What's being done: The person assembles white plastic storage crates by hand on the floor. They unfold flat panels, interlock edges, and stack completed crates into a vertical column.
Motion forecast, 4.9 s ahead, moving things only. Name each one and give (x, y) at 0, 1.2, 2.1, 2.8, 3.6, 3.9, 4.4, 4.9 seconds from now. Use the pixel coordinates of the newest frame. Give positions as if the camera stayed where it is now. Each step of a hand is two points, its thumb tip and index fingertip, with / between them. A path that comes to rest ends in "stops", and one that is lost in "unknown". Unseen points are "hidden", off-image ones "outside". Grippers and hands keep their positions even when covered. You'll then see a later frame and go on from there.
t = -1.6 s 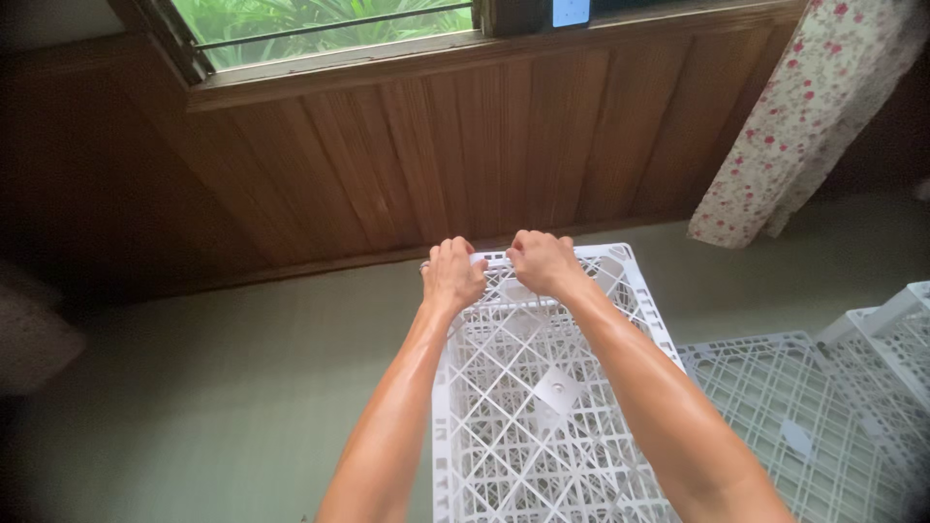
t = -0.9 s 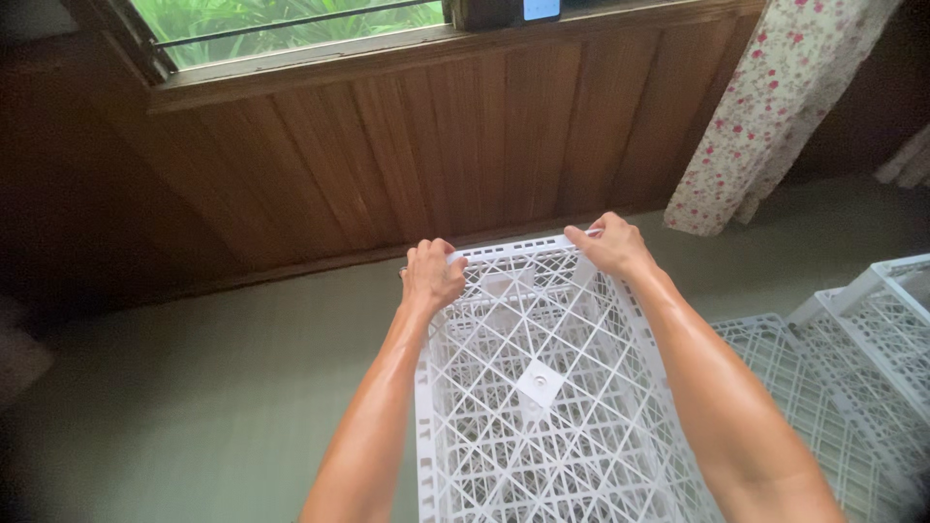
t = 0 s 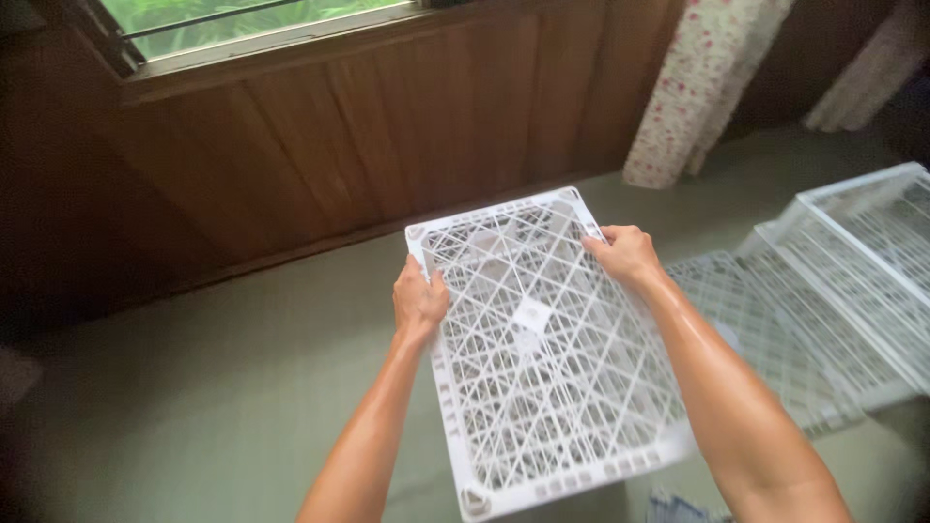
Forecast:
white lattice crate lid: (533, 315) (553, 329) (782, 298) (773, 317) (738, 335) (724, 333) (714, 328) (731, 335)
left hand: (437, 274)/(424, 264) (483, 415)/(468, 393) (680, 367)/(677, 355) (705, 390)/(684, 361) (674, 398)/(652, 372) (675, 391)/(655, 372) (660, 393)/(648, 383) (676, 396)/(658, 379)
right hand: (588, 243)/(595, 239) (643, 353)/(669, 346) (853, 326)/(870, 310) (832, 334)/(848, 316) (786, 359)/(797, 342) (757, 376)/(769, 350) (741, 403)/(750, 375) (738, 394)/(750, 365)

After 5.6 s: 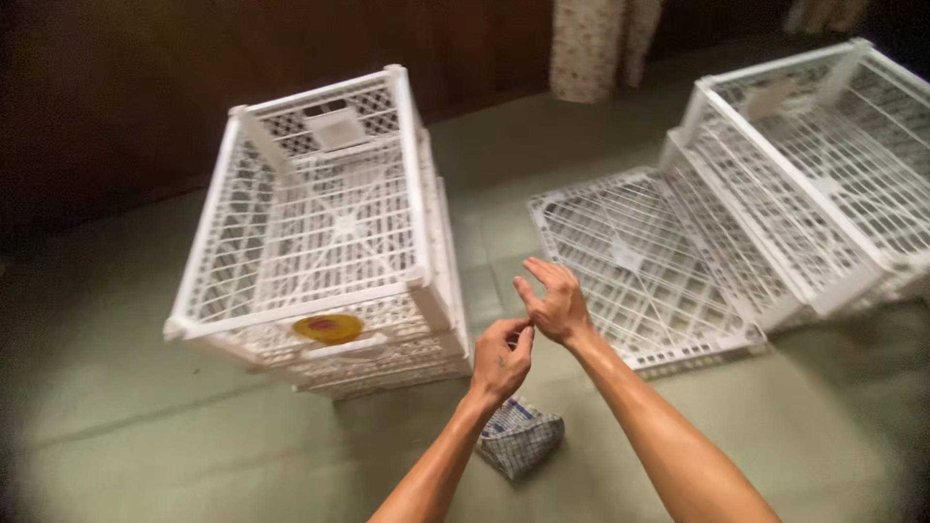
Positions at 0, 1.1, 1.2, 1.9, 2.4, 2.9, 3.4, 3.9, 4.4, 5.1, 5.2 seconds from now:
left hand: (528, 330)/(528, 323) (446, 330)/(440, 312) (427, 331)/(433, 318) (425, 330)/(423, 319) (423, 327)/(423, 319) (425, 327)/(425, 321) (419, 342)/(425, 326) (421, 338)/(428, 323) (417, 336)/(424, 317) (433, 317)/(425, 308) (439, 313)/(423, 315)
right hand: (519, 282)/(528, 263) (476, 305)/(471, 276) (465, 311)/(459, 280) (446, 327)/(440, 292) (444, 324)/(439, 296) (444, 322)/(441, 293) (434, 322)/(439, 293) (441, 317)/(450, 293) (436, 318)/(444, 292) (460, 306)/(449, 298) (459, 300)/(453, 297)

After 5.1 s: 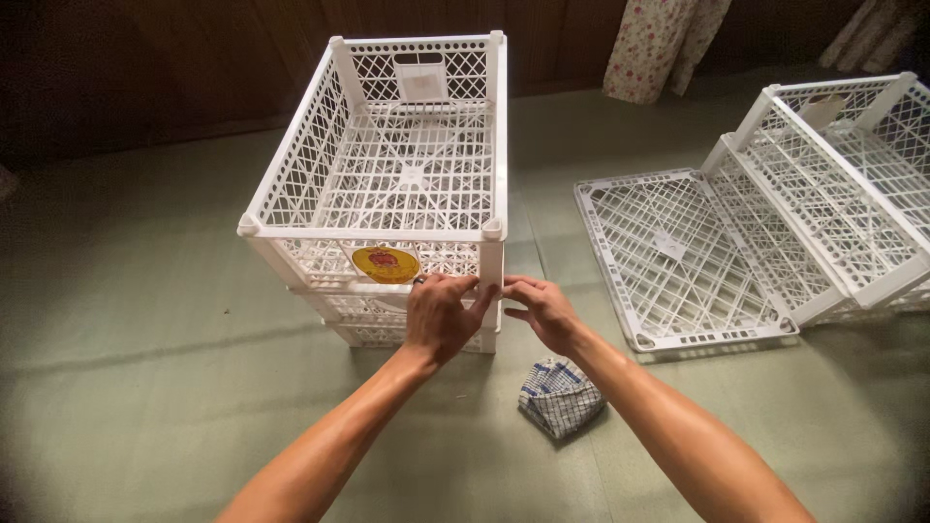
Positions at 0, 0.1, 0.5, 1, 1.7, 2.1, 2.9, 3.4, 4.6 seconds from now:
left hand: (495, 292)/(483, 285) (501, 289)/(480, 292) (502, 289)/(480, 291) (504, 290)/(475, 296) (500, 285)/(474, 296) (500, 284)/(484, 287) (468, 296)/(470, 287) (467, 294)/(468, 286) (309, 290)/(302, 288)
right hand: (509, 289)/(495, 282) (508, 284)/(500, 282) (540, 249)/(531, 261) (550, 225)/(547, 247) (543, 236)/(537, 258) (495, 298)/(493, 270) (499, 292)/(499, 271) (495, 288)/(497, 263) (426, 303)/(428, 286)

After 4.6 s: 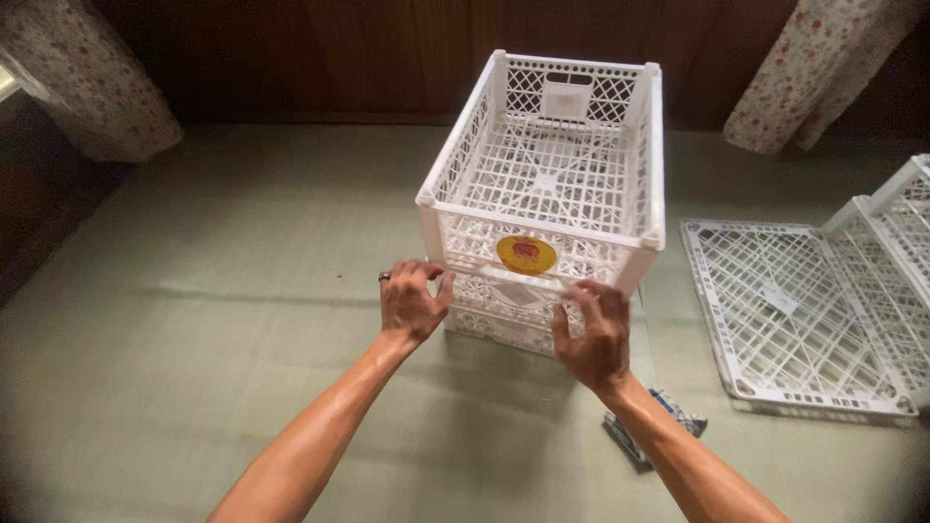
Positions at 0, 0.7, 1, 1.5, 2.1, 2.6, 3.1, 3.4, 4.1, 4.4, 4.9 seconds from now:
left hand: (449, 278)/(440, 275) (462, 272)/(465, 247) (478, 283)/(478, 254) (476, 289)/(481, 259) (477, 287)/(481, 260) (476, 287)/(479, 259) (476, 287)/(479, 256) (477, 286)/(482, 257) (478, 284)/(482, 257) (477, 282)/(482, 259) (483, 287)/(479, 252)
right hand: (562, 310)/(569, 296) (515, 283)/(514, 279) (538, 281)/(534, 283) (530, 293)/(528, 291) (507, 294)/(529, 286) (505, 287)/(530, 283) (510, 294)/(523, 287) (509, 289)/(527, 284) (495, 299)/(498, 286) (492, 283)/(479, 266) (486, 279)/(486, 270)

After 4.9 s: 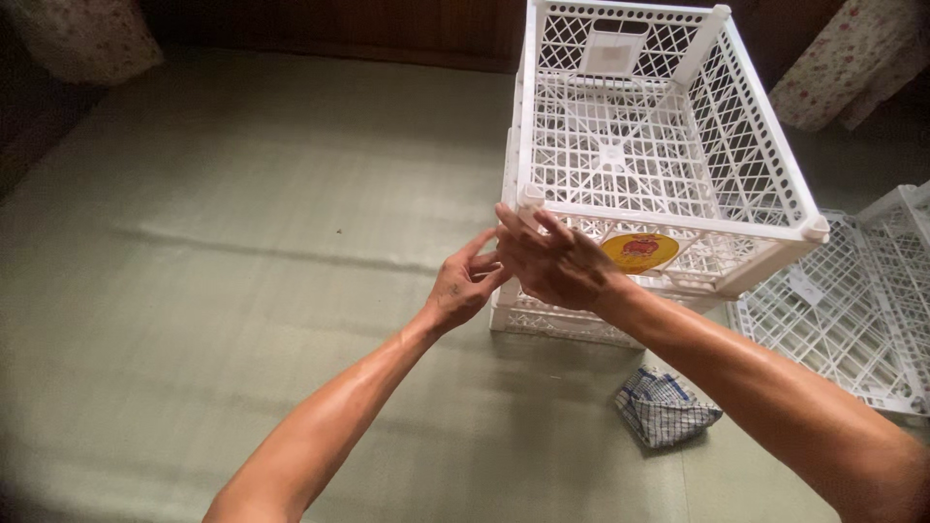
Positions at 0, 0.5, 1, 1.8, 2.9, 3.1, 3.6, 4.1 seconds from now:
stack of three white crates with yellow sticker: (618, 182) (618, 182) (618, 182) (618, 182) (646, 194) (652, 196) (642, 193) (631, 185)
left hand: (508, 269)/(500, 229) (501, 271)/(508, 252) (501, 269)/(507, 251) (504, 270)/(502, 238) (561, 308)/(560, 277) (540, 273)/(539, 260) (537, 184)/(536, 198) (527, 188)/(529, 199)
right hand: (511, 261)/(510, 251) (499, 264)/(514, 270) (499, 263)/(517, 270) (562, 299)/(549, 270) (567, 295)/(566, 287) (561, 296)/(563, 289) (529, 333)/(528, 308) (554, 337)/(553, 315)

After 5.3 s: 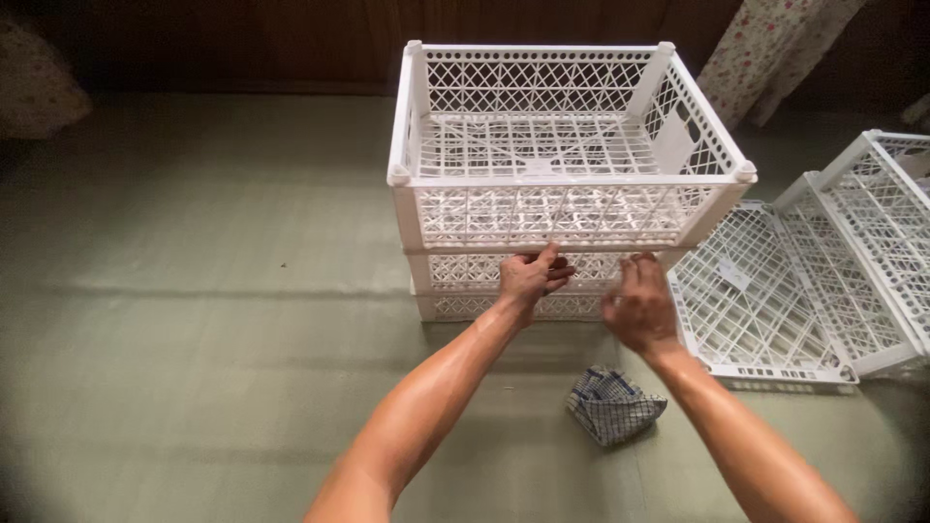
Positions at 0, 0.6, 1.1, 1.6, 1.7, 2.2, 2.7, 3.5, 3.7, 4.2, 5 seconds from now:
left hand: (555, 242)/(562, 255) (521, 254)/(531, 260) (474, 265)/(479, 271) (415, 256)/(393, 241) (421, 249)/(402, 224) (417, 257)/(417, 231) (415, 259)/(417, 236) (410, 253)/(409, 232) (412, 251)/(412, 227) (411, 252)/(412, 226) (419, 254)/(410, 226)
right hand: (611, 288)/(624, 261) (584, 309)/(609, 274) (523, 288)/(532, 267) (459, 257)/(466, 257) (447, 253)/(451, 251) (454, 248)/(459, 248) (443, 261)/(448, 256) (440, 258)/(450, 257) (433, 259)/(440, 260) (444, 261)/(439, 268) (445, 256)/(440, 266)

